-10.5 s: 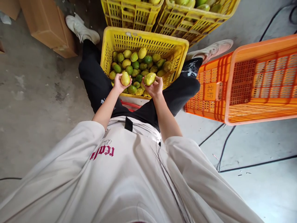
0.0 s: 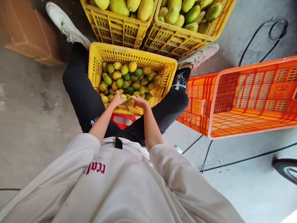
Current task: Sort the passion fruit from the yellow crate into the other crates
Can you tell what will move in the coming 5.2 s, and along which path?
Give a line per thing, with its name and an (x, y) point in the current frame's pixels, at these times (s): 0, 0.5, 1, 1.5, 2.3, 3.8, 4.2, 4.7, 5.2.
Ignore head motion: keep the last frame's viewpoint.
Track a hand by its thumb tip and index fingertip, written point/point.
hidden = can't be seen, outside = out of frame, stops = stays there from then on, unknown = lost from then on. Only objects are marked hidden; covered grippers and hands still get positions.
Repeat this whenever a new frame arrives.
oblong yellow-green fruit: hidden (137, 95) (144, 92) (131, 83) (131, 83) (131, 83) (131, 83) (132, 81) (136, 81)
left hand: (125, 99)/(121, 94) (121, 100)/(122, 100) (117, 92)/(115, 87) (121, 75)/(117, 72) (123, 77)/(121, 78) (122, 103)/(114, 99) (122, 103)/(115, 97) (120, 104)/(117, 95) (120, 105)/(118, 98)

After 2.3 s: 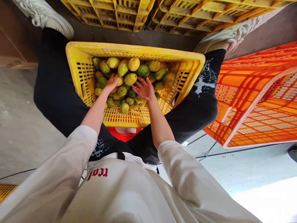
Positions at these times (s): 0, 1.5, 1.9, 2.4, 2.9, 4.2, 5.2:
oblong yellow-green fruit: (130, 79) (130, 79) (130, 79) (133, 81) (138, 84) stops
plump bright yellow fruit: hidden hidden hidden hidden hidden (106, 114) (113, 119)
green fruit with yellowish patch: hidden hidden hidden hidden hidden (149, 118) (139, 119)
left hand: (121, 75)/(119, 75) (123, 110)/(114, 102) (123, 108)/(114, 99) (121, 109)/(117, 97) (121, 109)/(118, 100) (98, 109)/(108, 105) (106, 114)/(116, 113)
right hand: (146, 73)/(139, 78) (128, 105)/(131, 104) (130, 92)/(131, 86) (118, 89)/(117, 89) (121, 96)/(120, 93) (148, 114)/(141, 112) (140, 113)/(133, 113)

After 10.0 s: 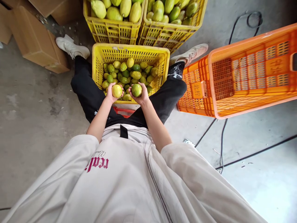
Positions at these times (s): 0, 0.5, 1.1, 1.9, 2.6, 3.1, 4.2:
plump bright yellow fruit: (117, 91) (119, 87) (118, 87) (118, 89) (117, 87) (119, 88) (120, 85)
right hand: (137, 81)/(134, 83) (136, 79)/(136, 82) (135, 79)/(133, 82) (135, 83)/(133, 86) (130, 83)/(134, 84) (134, 81)/(134, 83) (135, 79)/(135, 81)

